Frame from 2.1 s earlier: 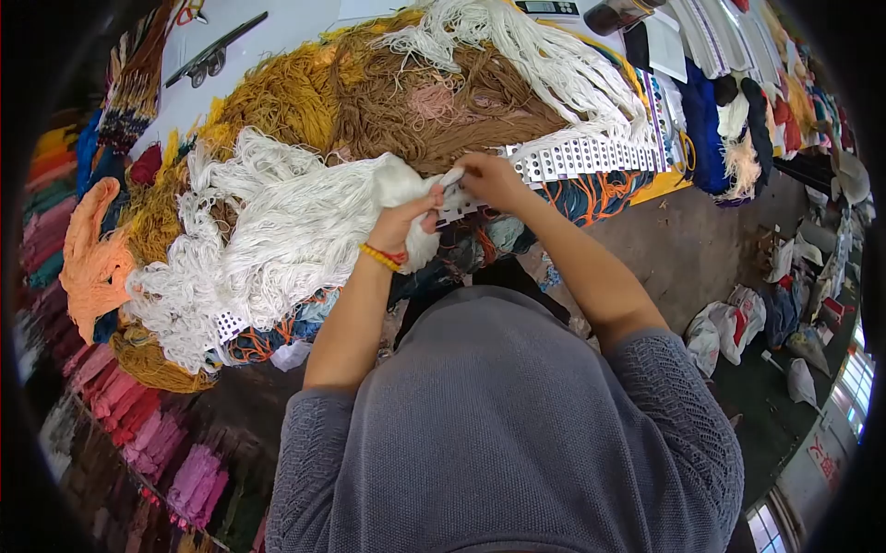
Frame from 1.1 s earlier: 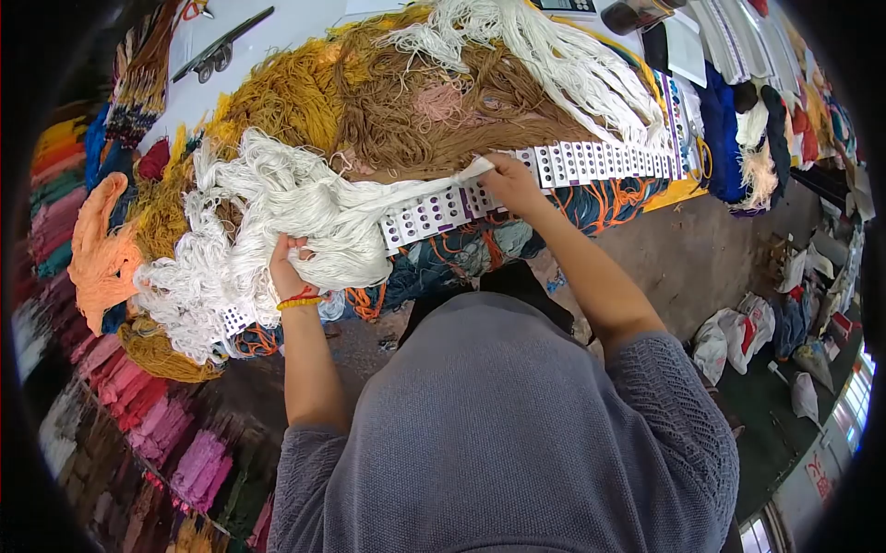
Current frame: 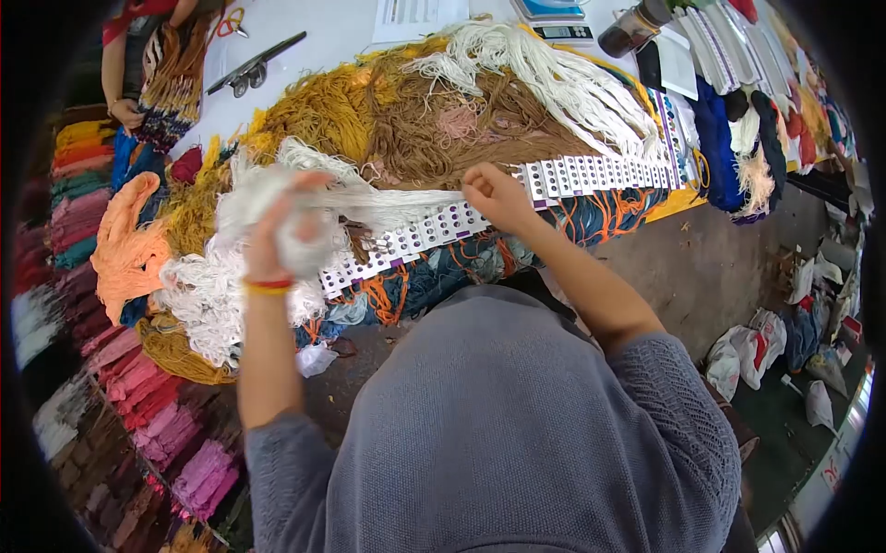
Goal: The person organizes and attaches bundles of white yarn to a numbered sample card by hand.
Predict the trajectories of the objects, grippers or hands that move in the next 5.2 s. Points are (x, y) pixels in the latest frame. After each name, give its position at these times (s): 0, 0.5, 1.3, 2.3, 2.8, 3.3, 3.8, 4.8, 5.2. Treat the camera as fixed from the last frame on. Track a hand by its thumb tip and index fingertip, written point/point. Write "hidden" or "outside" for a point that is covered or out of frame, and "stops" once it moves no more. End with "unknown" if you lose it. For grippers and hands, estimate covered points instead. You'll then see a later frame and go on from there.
large white yarn bundle: (288, 224) (359, 226) (260, 268) (389, 209) (394, 206) (386, 206) (399, 200) (397, 200) (386, 218)
small bunch of white yarn strands: hidden (416, 219) (572, 124) (570, 157) (576, 160) (568, 160) (567, 160) (492, 179) (440, 190)
left hand: (272, 193)/(299, 174) (367, 224)/(420, 172) (177, 250)/(183, 240) (491, 197)/(490, 198) (488, 197)/(480, 202) (458, 199)/(449, 202) (466, 183)/(480, 187) (472, 202)/(483, 194) (364, 202)/(380, 203)
right hand: (466, 194)/(469, 184) (418, 235)/(415, 218) (798, 150)/(791, 146) (500, 190)/(506, 187) (502, 196)/(509, 183) (507, 201)/(510, 184) (512, 187)/(515, 193) (498, 183)/(494, 174) (506, 186)/(501, 181)

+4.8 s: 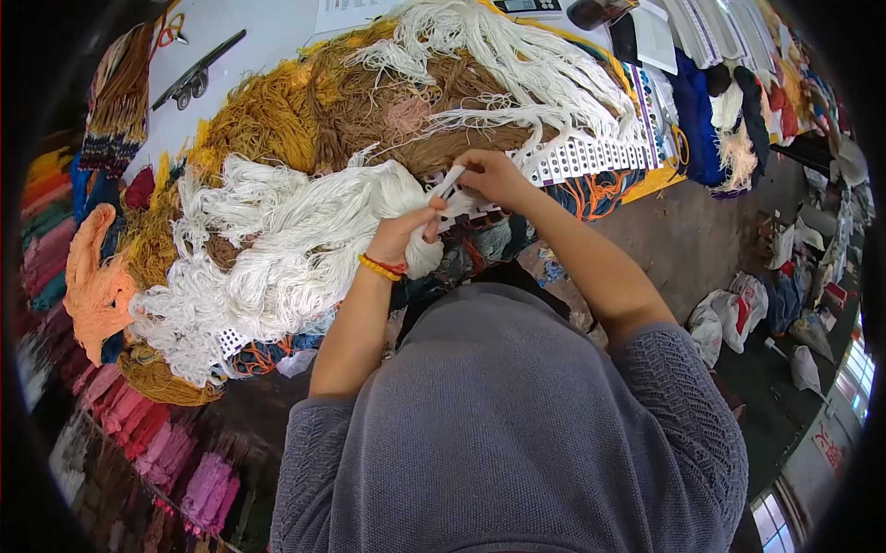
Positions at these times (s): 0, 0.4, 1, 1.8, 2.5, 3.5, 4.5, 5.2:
large white yarn bundle: (349, 214) (338, 237) (323, 250) (237, 279) (343, 197) (339, 191) (321, 203) (326, 201)
small bunch of white yarn strands: (451, 180) (394, 198) (410, 191) (314, 206) hidden (431, 191) hidden hidden
thin white yarn strand: hidden hidden hidden hidden hidden hidden (433, 164) (552, 124)
left hand: (430, 208)/(442, 197) (312, 223)/(330, 222) (276, 246)/(282, 250) (151, 258)/(155, 254) (439, 195)/(412, 185) (407, 193)/(395, 171) (411, 191)/(407, 176) (408, 170)/(409, 163)
right hand: (459, 181)/(453, 171) (468, 183)/(462, 177) (467, 173)/(462, 165) (460, 195)/(462, 179) (463, 196)/(466, 184) (463, 193)/(467, 181) (451, 161)/(456, 165) (770, 147)/(771, 145)

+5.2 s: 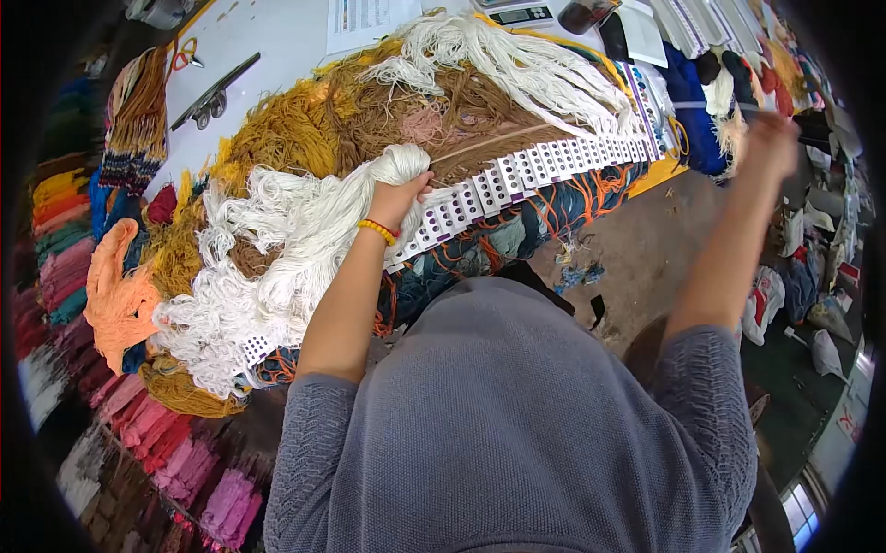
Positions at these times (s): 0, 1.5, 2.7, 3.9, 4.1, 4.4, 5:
large white yarn bundle: (349, 205) (374, 215) (373, 221) (365, 227) stops
left hand: (424, 174)/(425, 167) (465, 193)/(459, 184) (440, 205)/(443, 200) (431, 203)/(442, 195) (433, 196)/(443, 187) (433, 191)/(439, 178) (432, 195)/(433, 181)
right hand: (757, 120)/(758, 118) (475, 182)/(479, 178) (452, 190)/(456, 176) (452, 182)/(458, 189) (453, 182)/(457, 183) (449, 188)/(453, 170) (443, 186)/(450, 180)

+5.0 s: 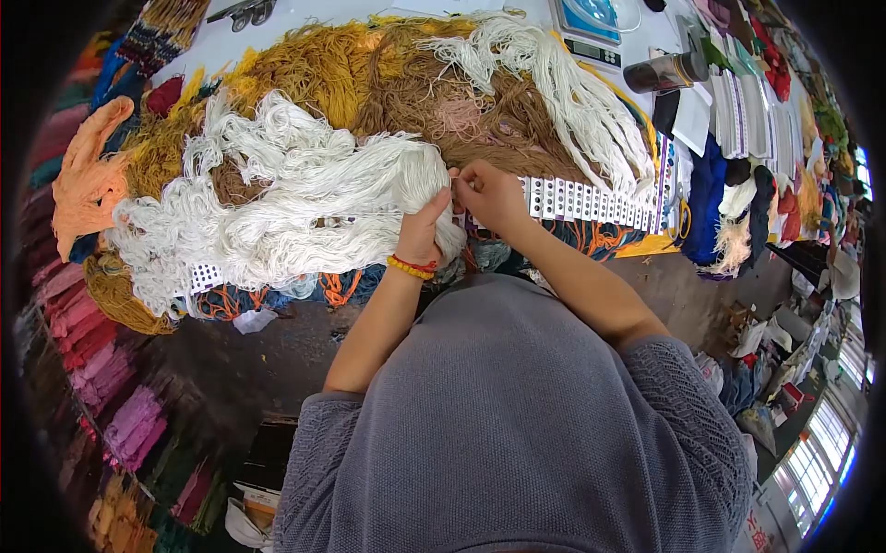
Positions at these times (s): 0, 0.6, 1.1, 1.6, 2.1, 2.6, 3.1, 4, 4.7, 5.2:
large white yarn bundle: (367, 191) (386, 206) (244, 241) (248, 228) (362, 193) (369, 199) (372, 195) (377, 194) (380, 191) (384, 191)
left hand: (445, 190)/(449, 176) (490, 229)/(495, 211) (157, 261)/(166, 246) (190, 209)/(201, 222) (465, 193)/(455, 202) (466, 188)/(447, 197) (462, 200)/(452, 206) (459, 197)/(457, 212) (457, 192)/(454, 202) (457, 184)/(459, 188)
right hand: (457, 185)/(466, 182) (457, 161)/(467, 165) (464, 157)/(472, 162) (540, 191)/(543, 192) (499, 196)/(501, 189) (475, 199)/(480, 188) (474, 199)/(480, 188) (478, 197)/(481, 187) (477, 198)/(478, 185) (482, 194)/(484, 181)

